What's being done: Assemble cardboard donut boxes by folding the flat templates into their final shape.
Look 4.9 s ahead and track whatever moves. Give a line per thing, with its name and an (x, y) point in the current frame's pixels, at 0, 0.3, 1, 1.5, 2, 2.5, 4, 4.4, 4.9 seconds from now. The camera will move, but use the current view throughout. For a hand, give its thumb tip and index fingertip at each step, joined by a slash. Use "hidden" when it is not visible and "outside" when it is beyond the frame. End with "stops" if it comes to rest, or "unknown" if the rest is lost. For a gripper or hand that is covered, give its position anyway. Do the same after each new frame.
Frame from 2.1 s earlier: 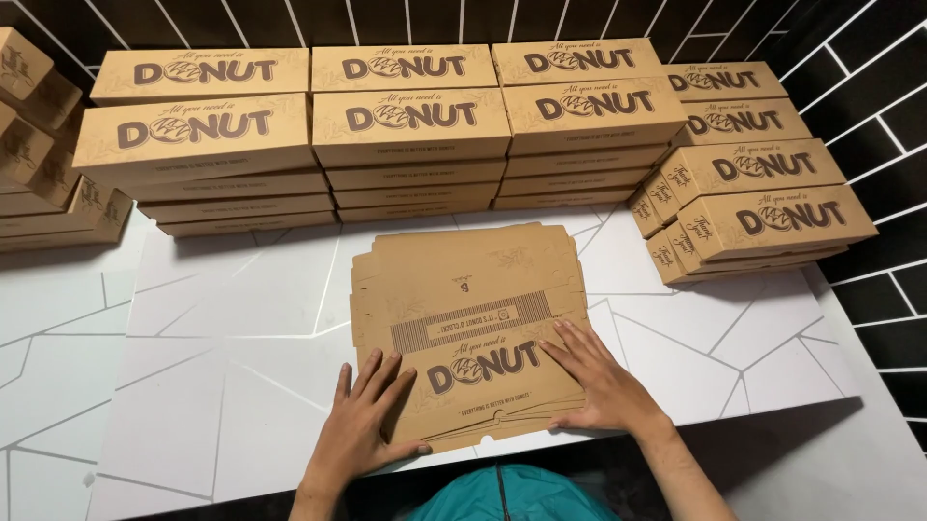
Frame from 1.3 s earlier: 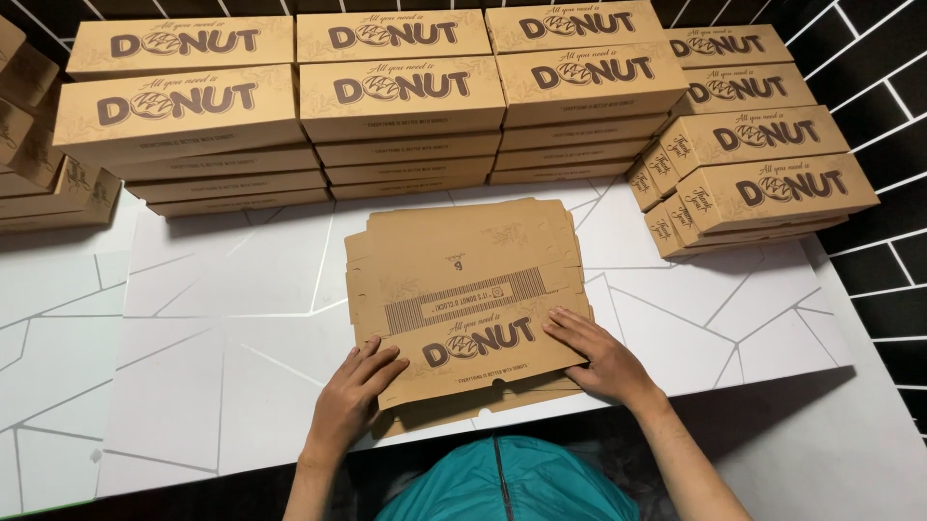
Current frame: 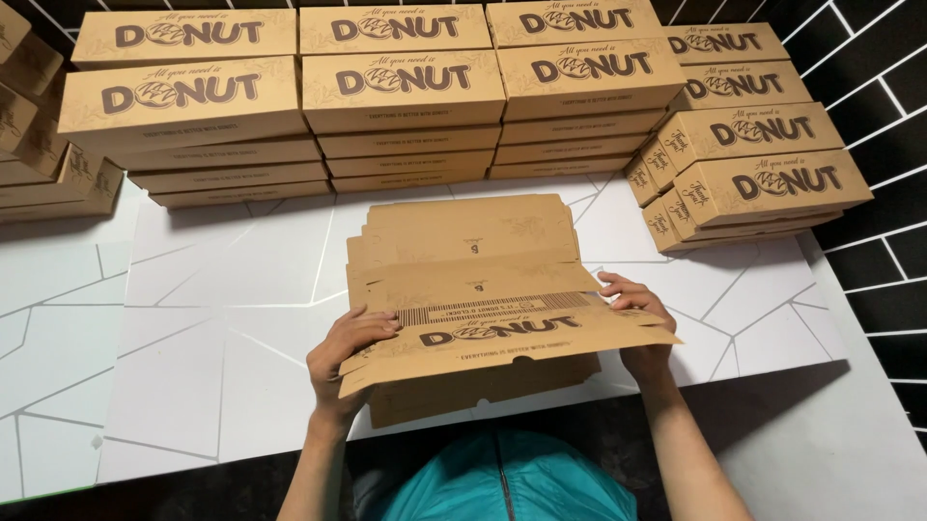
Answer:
flat cardboard donut box template: (490, 318) (493, 291) (474, 290) (475, 300) (473, 301) (476, 303) (468, 299) stops
left hand: (400, 360)/(392, 338) (356, 276)/(359, 265) (441, 242)/(425, 200) (445, 245)/(458, 223) (453, 253)/(456, 223) (460, 254)/(456, 218) (446, 280)/(440, 242) (452, 311)/(453, 268) (454, 302)/(453, 272)
right hand: (610, 317)/(614, 309) (649, 234)/(639, 235) (491, 276)/(499, 240) (489, 276)/(502, 239) (464, 250)/(468, 220) (467, 254)/(469, 221) (490, 243)/(489, 208) (487, 209)/(484, 207) (488, 213)/(488, 206)

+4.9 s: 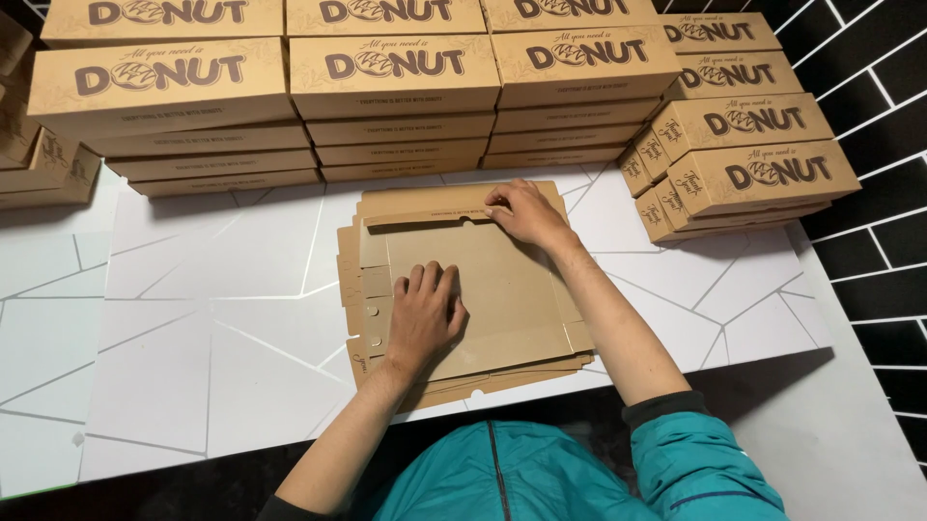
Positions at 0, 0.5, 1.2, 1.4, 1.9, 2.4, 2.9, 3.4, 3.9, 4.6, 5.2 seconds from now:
flat cardboard donut box template: (469, 294) (465, 294) (470, 300) (473, 300) (473, 306) (469, 308) (467, 308) (470, 308) (472, 314) (468, 286) (465, 272)
left hand: (455, 303)/(454, 272) (456, 296)/(448, 271) (459, 292)/(459, 255) (458, 294)/(462, 259) (407, 289)/(396, 256) (422, 289)/(416, 256) (459, 299)/(462, 265) (438, 302)/(442, 265) (417, 313)/(388, 261) (376, 239)/(363, 219) (447, 337)/(449, 327)
right hand: (490, 212)/(489, 205) (501, 233)/(501, 218) (493, 305)/(476, 273) (468, 293)/(460, 253) (530, 280)/(540, 245) (510, 282)/(516, 246) (472, 301)/(469, 260) (492, 299)/(496, 258) (529, 309)/(540, 261) (537, 259)/(531, 245) (509, 330)/(504, 315)

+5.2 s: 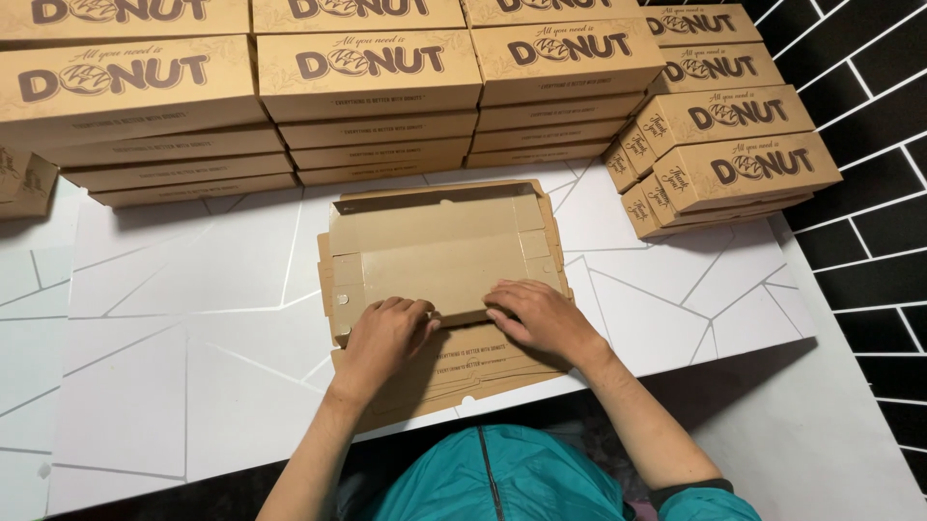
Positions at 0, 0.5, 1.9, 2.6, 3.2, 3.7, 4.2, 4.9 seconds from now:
left hand: (427, 327)/(429, 317) (445, 344)/(453, 309) (407, 339)/(403, 305) (392, 268)/(383, 273) (391, 246)/(383, 247) (402, 261)/(378, 270) (418, 269)/(408, 249) (425, 270)/(401, 264)
right hand: (489, 317)/(484, 303) (451, 350)/(451, 301) (522, 318)/(520, 291) (531, 258)/(535, 249) (507, 258)/(511, 233) (519, 250)/(533, 245) (510, 242)/(521, 238) (506, 247)/(515, 236)

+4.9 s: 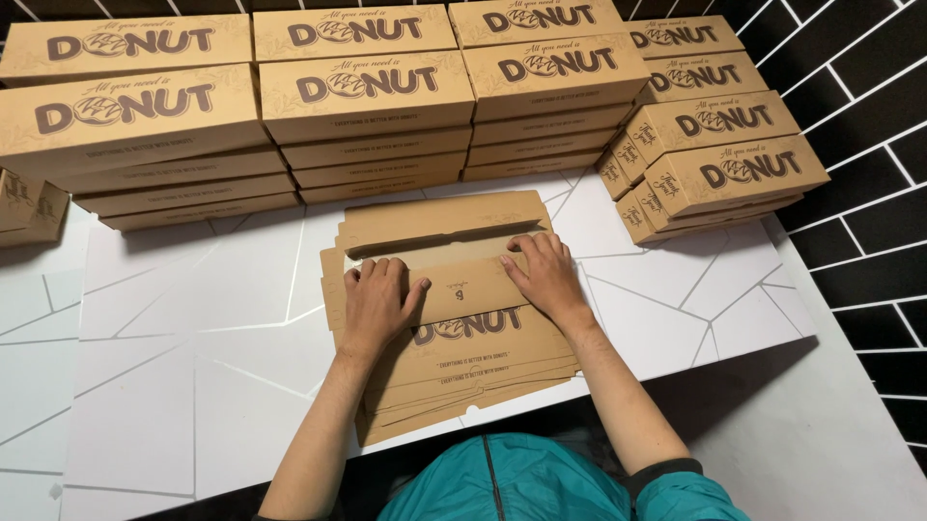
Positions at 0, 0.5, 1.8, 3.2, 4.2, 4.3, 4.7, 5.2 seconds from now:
left hand: (424, 285)/(400, 280) (429, 286)/(417, 266) (408, 328)/(408, 292) (408, 335)/(394, 299) (409, 330)/(391, 301) (411, 329)/(391, 300) (433, 318)/(390, 300) (413, 328)/(388, 299)
right hand: (503, 260)/(511, 248) (449, 317)/(448, 273) (497, 301)/(512, 261) (499, 308)/(517, 264) (505, 310)/(518, 264) (505, 311)/(518, 264) (433, 329)/(493, 271) (506, 300)/(514, 267)

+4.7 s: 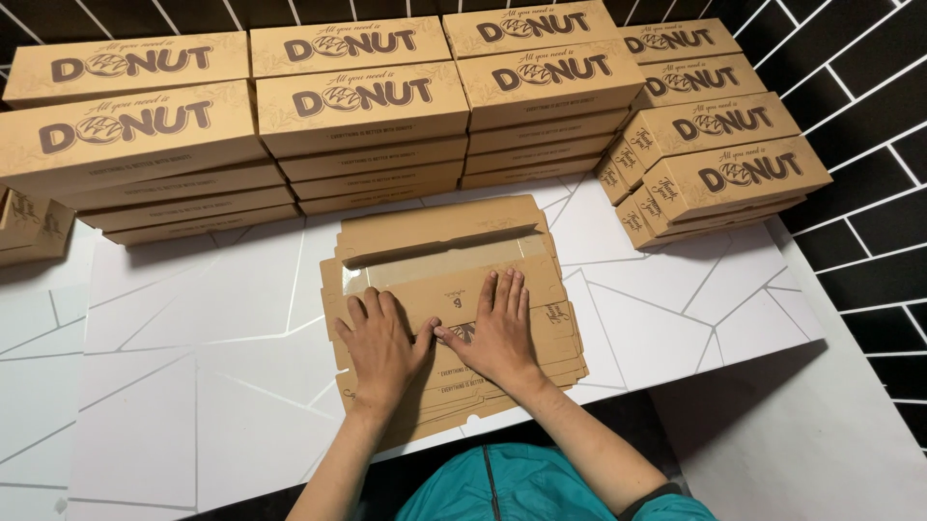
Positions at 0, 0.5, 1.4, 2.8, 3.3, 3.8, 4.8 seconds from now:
flat cardboard donut box template: (449, 282) (451, 281) (456, 285) (443, 286) (449, 310) (454, 313) (462, 318)
left hand: (433, 324)/(390, 306) (413, 333)/(388, 304) (404, 346)/(342, 282) (335, 341)/(310, 309) (344, 384)/(362, 378) (437, 331)/(439, 304) (510, 258)/(504, 225)
right hand: (433, 334)/(492, 275) (505, 303)/(513, 271) (547, 287)/(569, 252) (580, 298)/(580, 287) (560, 338)/(558, 323) (561, 318)/(550, 310) (533, 225)/(534, 208)

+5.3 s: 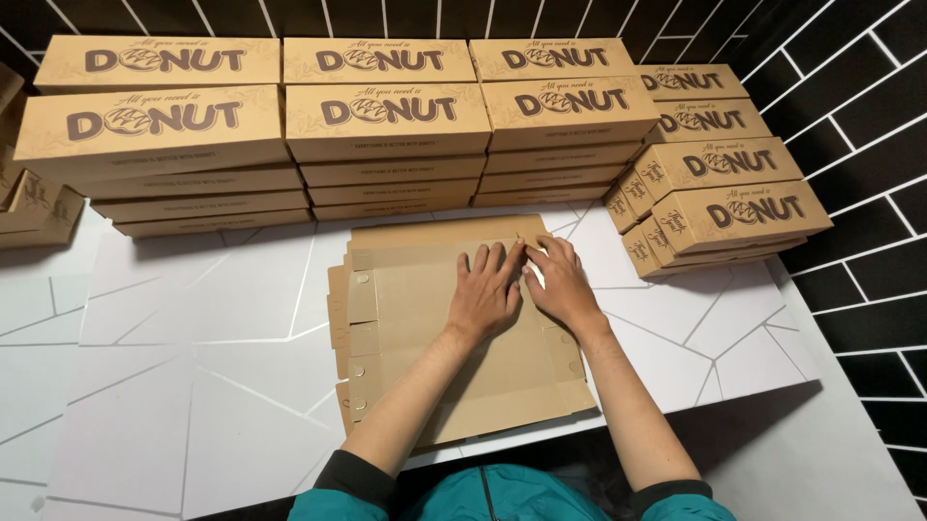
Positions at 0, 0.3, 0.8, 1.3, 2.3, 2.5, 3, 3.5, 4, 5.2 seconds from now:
left hand: (514, 287)/(517, 242) (515, 288)/(508, 249) (514, 291)/(511, 251) (514, 290)/(510, 249) (510, 289)/(511, 257) (509, 288)/(521, 250) (511, 285)/(510, 267) (510, 281)/(512, 255) (511, 281)/(512, 254) (510, 287)/(512, 270)
right hand: (524, 269)/(524, 250) (518, 274)/(518, 251) (520, 276)/(516, 249) (520, 274)/(517, 252) (534, 275)/(547, 254) (540, 285)/(546, 271) (527, 283)/(519, 278) (523, 282)/(520, 264) (524, 285)/(518, 264) (529, 289)/(523, 276)

